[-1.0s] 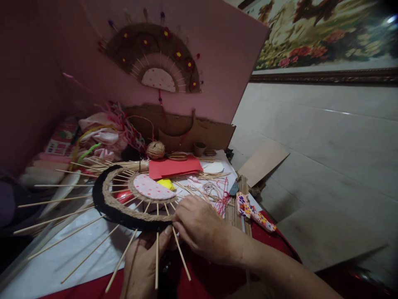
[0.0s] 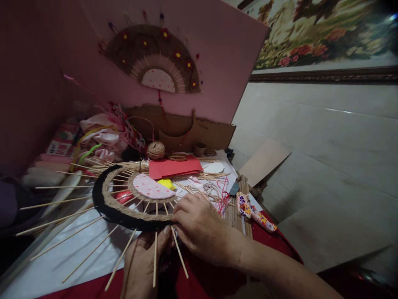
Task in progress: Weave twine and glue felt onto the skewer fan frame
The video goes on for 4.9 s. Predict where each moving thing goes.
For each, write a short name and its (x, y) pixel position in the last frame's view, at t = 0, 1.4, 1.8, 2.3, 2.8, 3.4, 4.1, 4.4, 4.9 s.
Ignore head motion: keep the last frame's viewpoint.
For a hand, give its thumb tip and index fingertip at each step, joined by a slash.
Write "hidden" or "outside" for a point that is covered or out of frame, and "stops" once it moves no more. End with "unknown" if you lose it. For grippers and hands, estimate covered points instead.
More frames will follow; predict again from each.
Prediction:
floral hot glue gun: (252, 210) (252, 210) (252, 210) (252, 210) (249, 208) (272, 195) (198, 215) (196, 214) (196, 213)
right hand: (176, 229)/(174, 226) (173, 228)/(173, 224) (175, 224)/(176, 221) (210, 203)/(205, 202) (256, 218)/(248, 205) (265, 211)/(265, 215) (197, 228)/(216, 257) (194, 227)/(214, 251) (194, 227)/(217, 251)

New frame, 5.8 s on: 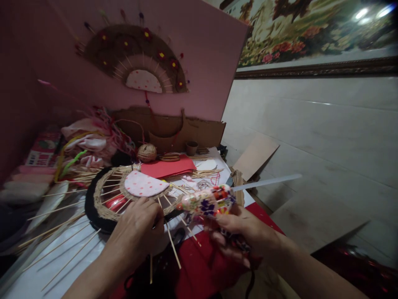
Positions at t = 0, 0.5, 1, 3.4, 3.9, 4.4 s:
woven skewer fan frame: (124, 198) (123, 198) (121, 200) (124, 202) (124, 204) (122, 206)
floral hot glue gun: (208, 203) (247, 198) (241, 199) (240, 203) stops
right hand: (217, 218)/(215, 231) (252, 204)/(246, 199) (244, 201)/(239, 195) (170, 218)/(169, 222) (167, 221)/(167, 225) (178, 230)/(169, 229)

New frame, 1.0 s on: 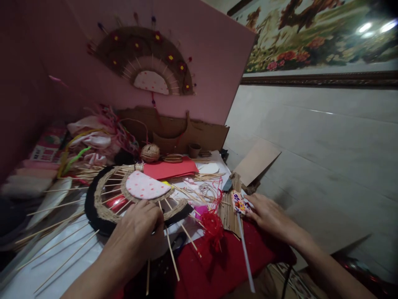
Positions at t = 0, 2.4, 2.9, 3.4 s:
right hand: (246, 206)/(241, 200) (173, 220)/(172, 224) (169, 224)/(169, 227) (181, 233)/(171, 232)

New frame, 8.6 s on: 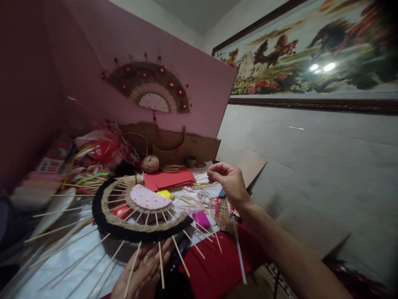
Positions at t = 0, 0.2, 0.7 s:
left hand: (156, 257)/(150, 240) (162, 257)/(154, 239) (165, 261)/(158, 236)
right hand: (208, 168)/(209, 170) (223, 168)/(219, 173) (215, 208)/(220, 213)

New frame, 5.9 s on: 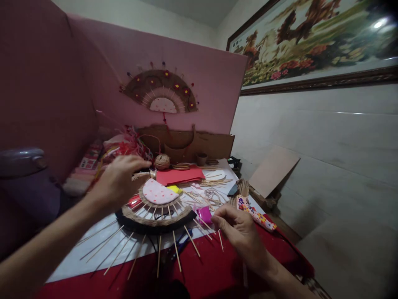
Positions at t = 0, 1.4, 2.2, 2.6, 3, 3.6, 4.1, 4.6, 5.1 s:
woven skewer fan frame: (149, 206) (148, 212) (188, 205) (189, 187) (188, 202) (183, 208) stops
black yarn strand: (154, 246) (154, 246) (154, 246) (154, 246) (150, 234) (153, 239) stops
left hand: (153, 184)/(154, 176) (109, 224)/(116, 215) (103, 205)/(105, 208) (146, 183)/(150, 174) (146, 200)/(155, 190) (156, 209)/(160, 210) (157, 210)/(160, 213) (156, 218)/(158, 220) (158, 214)/(159, 216)
right hand: (213, 215)/(216, 226) (159, 192)/(169, 196) (202, 186)/(199, 184) (203, 172)/(200, 168) (201, 183)/(199, 179) (200, 189)/(195, 183) stops

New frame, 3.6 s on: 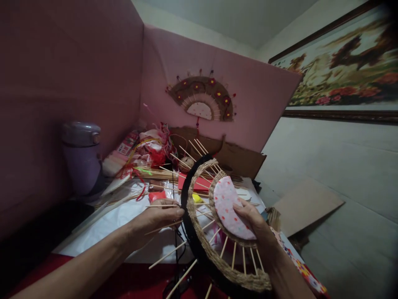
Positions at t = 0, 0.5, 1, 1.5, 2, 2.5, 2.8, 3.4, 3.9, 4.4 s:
black yarn strand: (177, 245) (177, 245) (177, 249) (177, 247) (176, 246) (175, 245) (174, 245) (173, 240) (148, 237) (148, 254)
left hand: (186, 212)/(187, 213) (186, 213)/(187, 217) (183, 221)/(185, 225) (186, 218)/(185, 221) (183, 211)/(183, 212) (184, 210)/(182, 211) (183, 211)/(181, 213) (175, 203)/(172, 205) (157, 176)/(151, 186) (177, 201)/(177, 198)

